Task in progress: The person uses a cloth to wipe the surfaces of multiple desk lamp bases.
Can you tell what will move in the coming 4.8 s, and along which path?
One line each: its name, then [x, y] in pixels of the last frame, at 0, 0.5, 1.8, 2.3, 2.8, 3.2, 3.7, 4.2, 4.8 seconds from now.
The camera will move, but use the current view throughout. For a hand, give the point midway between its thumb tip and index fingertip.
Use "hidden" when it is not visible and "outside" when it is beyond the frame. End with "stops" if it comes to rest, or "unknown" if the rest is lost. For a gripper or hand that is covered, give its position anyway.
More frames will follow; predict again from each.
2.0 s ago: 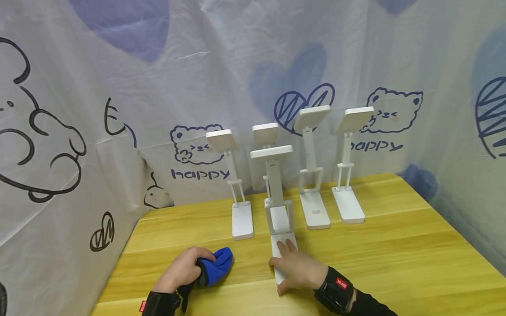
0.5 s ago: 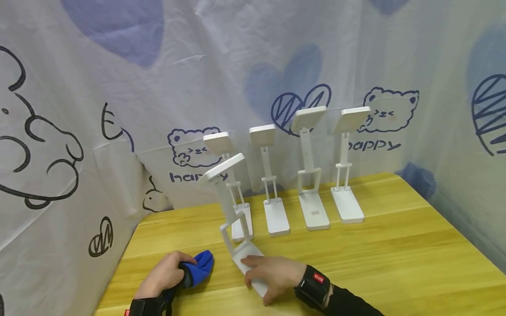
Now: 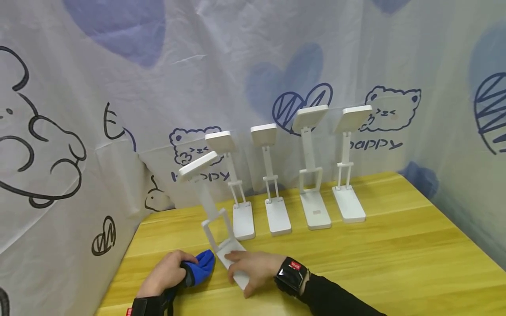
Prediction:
blue cleaning cloth: [199, 268] [198, 268] [196, 269] [198, 269] [197, 270] [199, 270] [209, 270] [222, 270] [223, 266]
white folding desk lamp with wide head: [213, 216] [206, 205] [199, 189] [198, 186] stops
left hand: [194, 262] [193, 263] [192, 263] [192, 263] [192, 264] [192, 264] [203, 263] [214, 262] [216, 260]
right hand: [239, 282] [223, 271] [212, 245] [210, 241] [212, 233] [214, 234] [217, 235] [224, 225] [231, 222]

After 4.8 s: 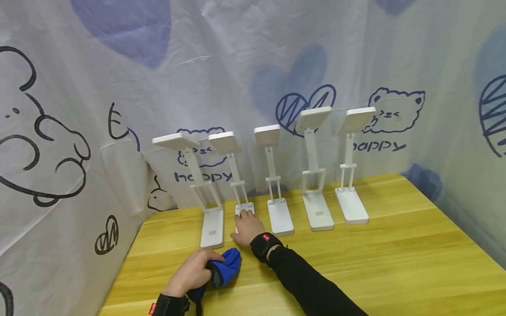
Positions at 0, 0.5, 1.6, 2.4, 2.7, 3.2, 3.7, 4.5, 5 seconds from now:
blue cleaning cloth: [225, 267] [225, 267] [224, 261] [225, 262] [225, 263] [226, 263] [227, 260] [257, 252] [263, 256]
white folding desk lamp with small head: [238, 183] [238, 183] [241, 196] [246, 206] [251, 209] [253, 210] stops
left hand: [219, 260] [218, 260] [218, 255] [218, 256] [219, 256] [219, 256] [220, 254] [247, 245] [255, 245]
right hand: [234, 222] [234, 224] [241, 240] [247, 253] [251, 256] [258, 234] [258, 215] [258, 219] [258, 220]

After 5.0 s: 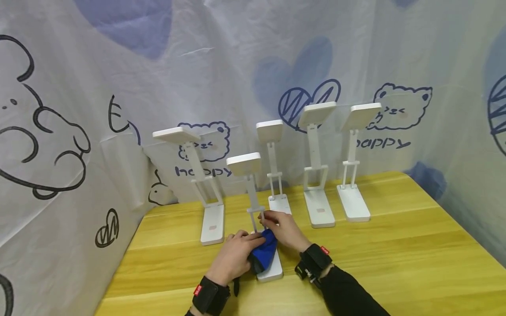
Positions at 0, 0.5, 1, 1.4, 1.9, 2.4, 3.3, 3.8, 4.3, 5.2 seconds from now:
blue cleaning cloth: [263, 252] [265, 252] [266, 263] [257, 272] [246, 256] [260, 250] [269, 264] [255, 267] [260, 248] [266, 271]
left hand: [256, 242] [258, 242] [257, 254] [249, 262] [238, 247] [251, 240] [261, 256] [248, 258] [250, 240] [257, 261]

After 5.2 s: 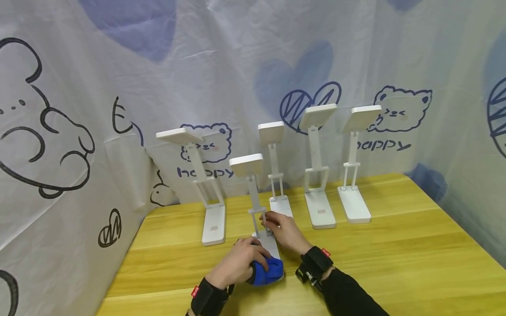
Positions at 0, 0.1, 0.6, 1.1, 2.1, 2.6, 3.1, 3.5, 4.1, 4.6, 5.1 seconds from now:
blue cleaning cloth: [266, 271] [263, 272] [254, 258] [261, 249] [263, 267] [253, 260] [261, 248] [266, 251] [268, 267] [254, 270] [254, 253]
left hand: [258, 261] [256, 261] [245, 249] [251, 239] [256, 257] [244, 250] [250, 241] [256, 243] [259, 258] [245, 260] [244, 245]

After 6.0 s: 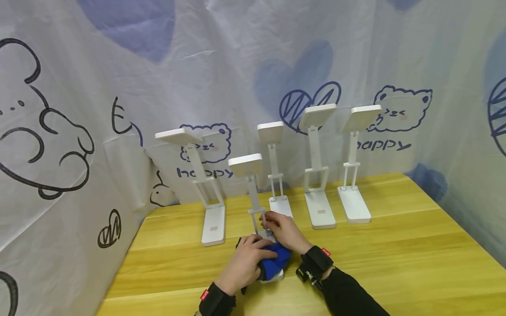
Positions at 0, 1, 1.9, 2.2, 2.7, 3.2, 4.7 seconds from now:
blue cleaning cloth: [274, 261] [243, 272] [240, 269] stops
white folding desk lamp with small head: [256, 210] [256, 210] [256, 210] [256, 210] [254, 209] [252, 203] [243, 184]
left hand: [266, 251] [235, 261] [231, 257] stops
right hand: [260, 216] [260, 217] [262, 240] [259, 260] [258, 258] [255, 253] [245, 228]

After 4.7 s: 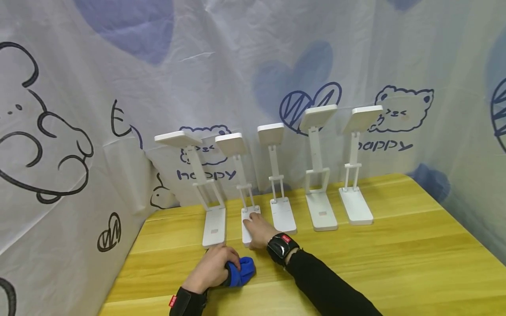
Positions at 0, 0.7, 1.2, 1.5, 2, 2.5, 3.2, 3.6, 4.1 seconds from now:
white folding desk lamp with small head: [276, 177] [276, 177] [276, 177] [276, 177] [276, 177] [276, 178] [277, 184] [278, 189] [278, 195]
right hand: [246, 230] [242, 226] [241, 225] [242, 221] [264, 212] [270, 214] [271, 223] [273, 231] [273, 236]

